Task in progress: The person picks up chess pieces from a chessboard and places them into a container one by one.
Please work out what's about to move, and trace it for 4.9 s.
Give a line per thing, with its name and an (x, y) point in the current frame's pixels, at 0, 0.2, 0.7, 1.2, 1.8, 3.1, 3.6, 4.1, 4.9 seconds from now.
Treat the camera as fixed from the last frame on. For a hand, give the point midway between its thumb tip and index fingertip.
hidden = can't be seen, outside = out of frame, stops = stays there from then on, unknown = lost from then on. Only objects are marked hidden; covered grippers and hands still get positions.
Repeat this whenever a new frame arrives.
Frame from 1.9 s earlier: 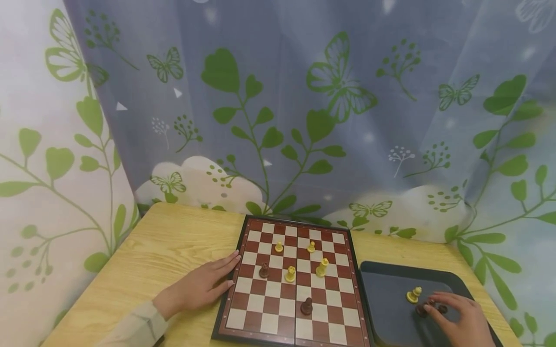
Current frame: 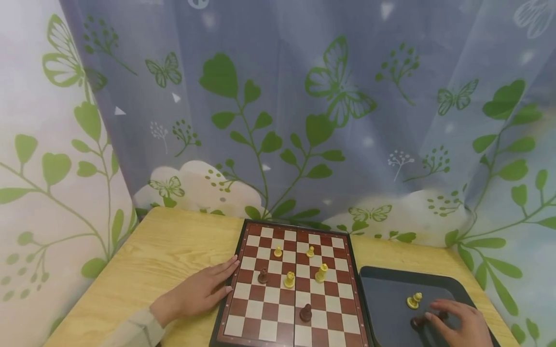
right hand: (418, 303) (419, 304) (403, 293) (361, 282) (336, 277) (320, 265) stops

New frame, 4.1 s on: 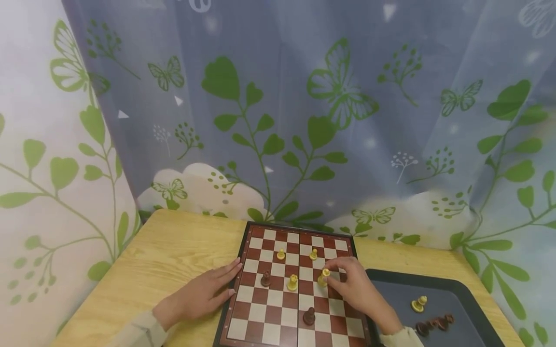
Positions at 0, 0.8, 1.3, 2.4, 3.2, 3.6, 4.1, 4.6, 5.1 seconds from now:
yellow chess queen: (324, 278) (325, 280) (333, 282) (359, 305) (366, 313) (383, 308) (398, 313) (408, 317) (409, 317)
right hand: (320, 269) (322, 270) (329, 272) (355, 295) (362, 303) (378, 298) (392, 301) (402, 305) (406, 304)

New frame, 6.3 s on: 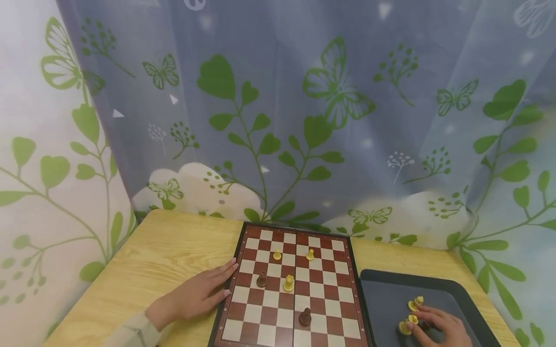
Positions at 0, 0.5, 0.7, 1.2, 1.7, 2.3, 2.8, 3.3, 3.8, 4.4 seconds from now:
right hand: (401, 311) (402, 311) (403, 313) (403, 314) (403, 310) (383, 310) (343, 312) (310, 308) (302, 307) (302, 308)

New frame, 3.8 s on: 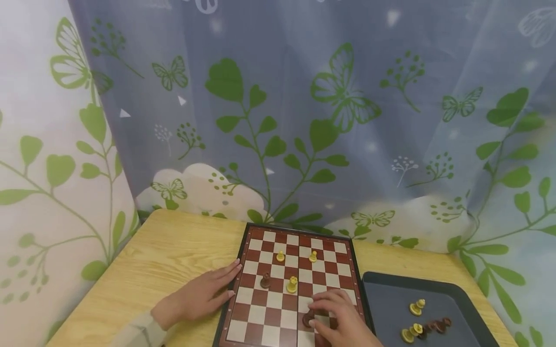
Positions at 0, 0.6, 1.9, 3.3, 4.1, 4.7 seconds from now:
dark brown chess bishop: (308, 319) (308, 320) (370, 311) (420, 313) (416, 304) (410, 305)
right hand: (306, 308) (306, 309) (369, 299) (417, 301) (411, 292) (405, 292)

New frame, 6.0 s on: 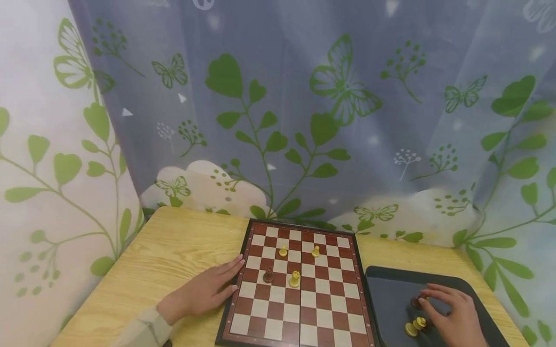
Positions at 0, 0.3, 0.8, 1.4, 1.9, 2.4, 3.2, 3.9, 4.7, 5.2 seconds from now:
yellow chess pawn: (315, 252) (315, 252) (315, 252) (315, 252) (315, 252) (315, 252) (316, 251) (315, 241) (331, 251) (365, 270)
right hand: (414, 290) (412, 292) (413, 291) (404, 286) (362, 278) (332, 260) (313, 246) (312, 236) (327, 245) (360, 261)

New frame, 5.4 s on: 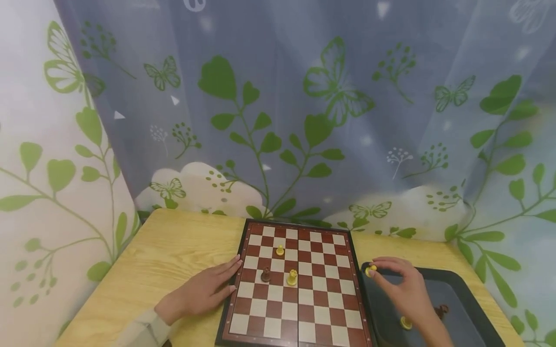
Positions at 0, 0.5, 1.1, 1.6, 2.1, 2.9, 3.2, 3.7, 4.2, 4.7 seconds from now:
yellow chess pawn: (370, 271) (389, 279) (403, 286) (414, 291) (432, 296) (436, 292) (435, 295) stops
right hand: (364, 263) (382, 272) (393, 276) (404, 282) (422, 286) (424, 280) (424, 284) (424, 284) (423, 285) (423, 280)

